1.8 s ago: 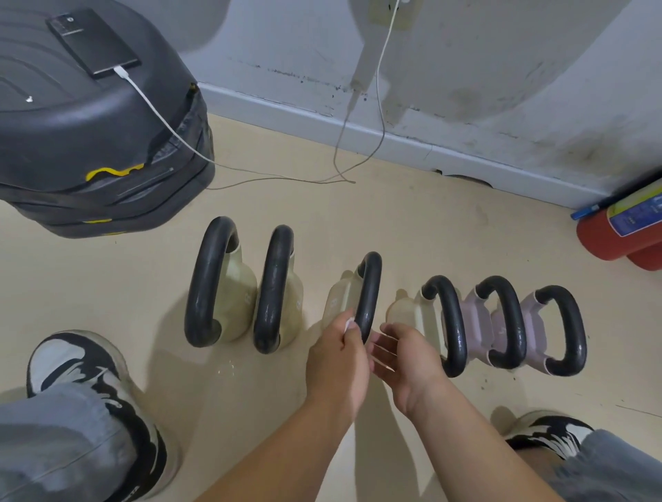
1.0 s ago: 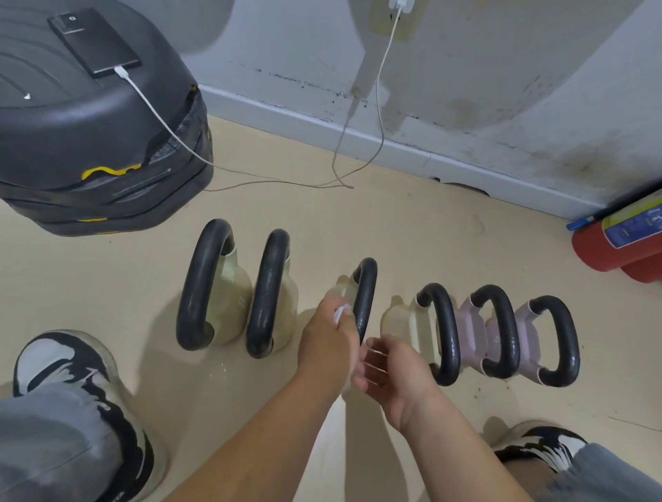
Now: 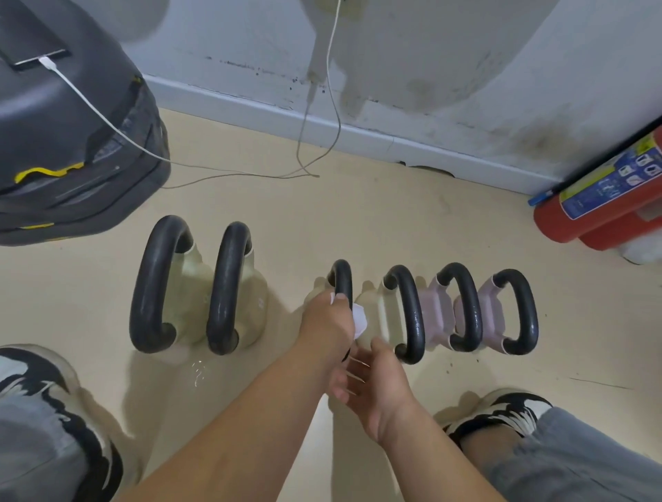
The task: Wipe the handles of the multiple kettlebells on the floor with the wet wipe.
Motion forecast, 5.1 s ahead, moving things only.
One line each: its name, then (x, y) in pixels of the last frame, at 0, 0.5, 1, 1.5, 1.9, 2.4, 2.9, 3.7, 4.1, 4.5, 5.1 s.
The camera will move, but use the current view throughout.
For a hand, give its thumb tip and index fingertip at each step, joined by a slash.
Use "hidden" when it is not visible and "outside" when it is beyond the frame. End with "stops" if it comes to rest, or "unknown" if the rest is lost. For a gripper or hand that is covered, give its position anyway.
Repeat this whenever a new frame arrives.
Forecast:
white wet wipe: (357, 319) (348, 267) (350, 284) (353, 305) (373, 248) (340, 278) (408, 325) (345, 375) (305, 406) (183, 344) (188, 299)
left hand: (345, 305)/(356, 315) (357, 299)/(366, 284) (328, 372)/(334, 389) (358, 289)/(364, 284) (308, 261)/(316, 253) (303, 279)/(316, 281) (366, 307)/(382, 309) (359, 335)/(379, 332) (307, 343)/(293, 326) (168, 324)/(184, 317) (190, 303)/(213, 296)
right hand: (372, 342)/(343, 352) (386, 315)/(357, 327) (376, 340)/(367, 341) (355, 304)/(355, 295) (380, 258)/(382, 254) (344, 305)/(326, 282) (430, 345)/(406, 328) (392, 419)/(389, 418) (308, 366)/(291, 359) (260, 315)/(261, 313) (242, 300)/(237, 299)

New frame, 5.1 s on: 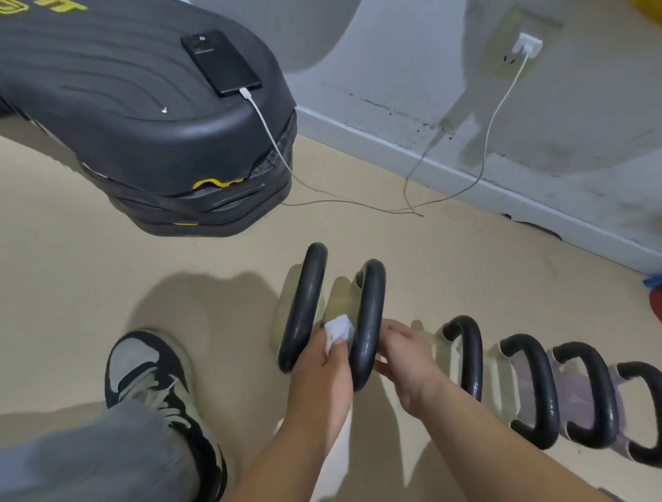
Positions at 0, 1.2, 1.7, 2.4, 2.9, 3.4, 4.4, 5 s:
white wet wipe: (338, 332) (362, 365) (363, 344) (366, 360) (363, 321) (371, 319) (355, 273) hidden
left hand: (340, 337)/(362, 335) (378, 381)/(345, 336) (369, 396)/(369, 339) (378, 410)/(370, 354) (395, 375)/(382, 328) (367, 327)/(371, 307) (335, 313)/(337, 308) (332, 312)/(327, 308)
right hand: (366, 337)/(360, 334) (369, 339)/(365, 323) (374, 340)/(364, 335) (373, 340)/(370, 324) (386, 307)/(381, 328) (393, 312)/(383, 299) (363, 279)/(362, 288) (361, 269)/(363, 282)

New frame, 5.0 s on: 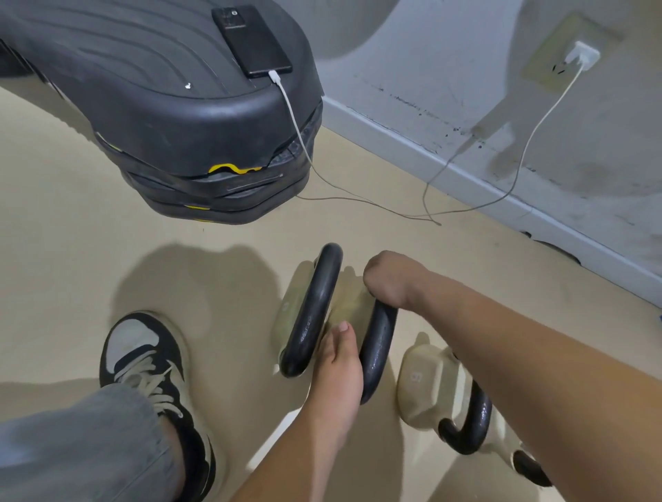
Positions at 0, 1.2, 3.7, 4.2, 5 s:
white wet wipe: hidden (394, 295) (382, 365) (351, 466) (370, 347)
left hand: (341, 319)/(336, 313) (328, 353)/(346, 352) (316, 407)/(330, 401) (355, 435)/(348, 411) (359, 347)/(373, 347)
right hand: (375, 275)/(376, 290) (375, 345)/(358, 314) (342, 427)/(332, 373) (389, 422)/(341, 450) (417, 372)/(378, 376)

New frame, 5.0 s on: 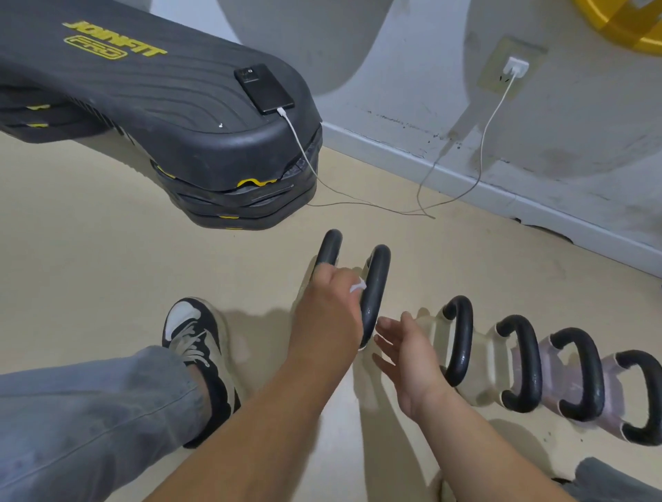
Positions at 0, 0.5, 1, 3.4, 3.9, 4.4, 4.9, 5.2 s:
white wet wipe: (358, 286) (383, 311) (367, 292) (385, 389) (376, 323) (360, 250) (362, 281) (366, 288)
left hand: (350, 286)/(360, 286) (361, 280)/(373, 303) (378, 296)/(379, 313) (384, 375)/(391, 376) (335, 335)/(344, 323) (357, 305)/(371, 279) (355, 293)/(368, 305) (362, 298)/(367, 317)
right hand: (403, 316)/(375, 325) (403, 320)/(366, 328) (399, 301)/(361, 305) (384, 364)/(378, 364) (385, 301)/(362, 309) (363, 250)/(368, 267) (386, 276)/(370, 283) (378, 278)/(383, 283)

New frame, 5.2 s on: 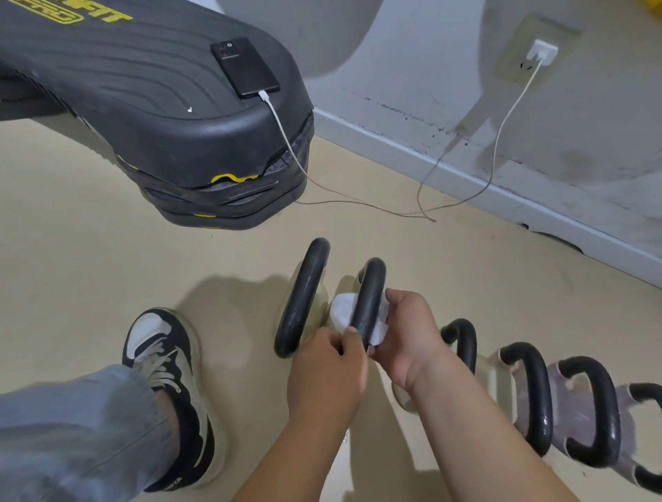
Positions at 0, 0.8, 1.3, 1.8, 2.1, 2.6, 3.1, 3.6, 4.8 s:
white wet wipe: (354, 314) (384, 342) (410, 337) (435, 305) (380, 337) (339, 451) (339, 439) (411, 331) (372, 341)
large pale green kettlebell with black handle: (363, 305) (388, 332) (390, 320) (384, 331) (392, 321) stops
left hand: (348, 326)/(353, 350) (385, 384)/(385, 391) (379, 368)/(388, 360) (345, 382)/(352, 368) (349, 372)/(356, 377) (339, 392)/(348, 395) (332, 413)/(330, 414) (389, 351)/(420, 328) (397, 381)/(379, 370)
right hand: (368, 304)/(374, 305) (402, 306)/(369, 335) (412, 324)/(398, 313) (437, 300)/(414, 313) (378, 371)/(373, 323) (347, 419)/(330, 424) (363, 407)/(340, 421) (389, 410)/(373, 407) (391, 413)/(371, 409)

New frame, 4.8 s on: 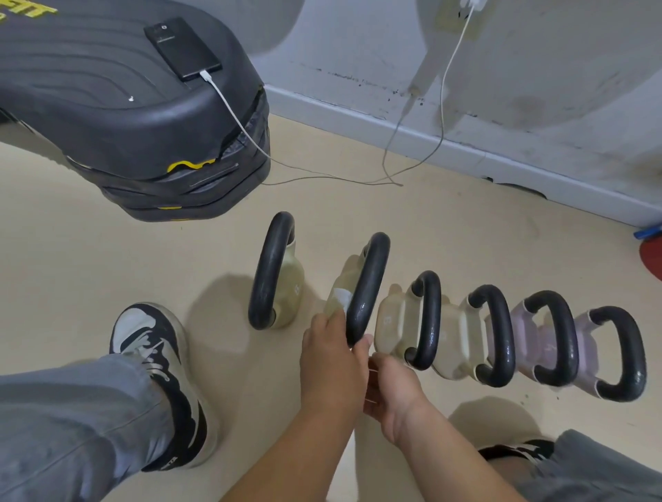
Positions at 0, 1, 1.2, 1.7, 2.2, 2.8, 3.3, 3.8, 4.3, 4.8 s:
white wet wipe: (342, 301) (235, 334) (197, 279) (241, 254) (286, 220) (284, 210) (266, 270) (293, 206) (265, 261) (277, 237)
left hand: (369, 334)/(352, 328) (227, 333)/(228, 357) (191, 278)/(207, 305) (243, 265)/(268, 268) (293, 245)/(275, 197) (297, 233)/(273, 204) (282, 298)/(246, 250) (297, 236)/(287, 209) (281, 282)/(256, 239) (292, 231)/(289, 229)
right hand: (370, 366)/(352, 366) (291, 317)/(286, 320) (290, 292)/(284, 297) (290, 272)/(281, 284) (297, 268)/(280, 287) (292, 261)/(281, 270) (301, 256)/(271, 281) (298, 260)/(284, 276) (305, 252)/(262, 284) (303, 248)/(270, 274)

